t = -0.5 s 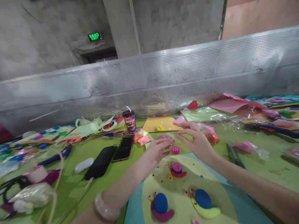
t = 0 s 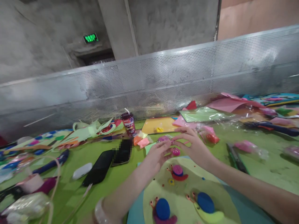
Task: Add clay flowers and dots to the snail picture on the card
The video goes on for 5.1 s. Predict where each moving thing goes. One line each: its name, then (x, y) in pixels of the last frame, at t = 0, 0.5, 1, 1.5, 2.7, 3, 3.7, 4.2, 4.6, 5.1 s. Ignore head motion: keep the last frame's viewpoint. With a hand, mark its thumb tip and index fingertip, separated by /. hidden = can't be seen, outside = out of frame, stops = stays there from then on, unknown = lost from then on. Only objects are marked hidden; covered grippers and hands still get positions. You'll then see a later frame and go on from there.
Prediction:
right hand: (175, 140)/(173, 141) (179, 135)/(177, 133) (177, 138)/(174, 131) (175, 142)/(171, 143) (177, 138)/(173, 141) (178, 135)/(175, 137) (175, 142)/(173, 143) (177, 136)/(174, 136) (175, 142)/(171, 141) (179, 134)/(176, 135)

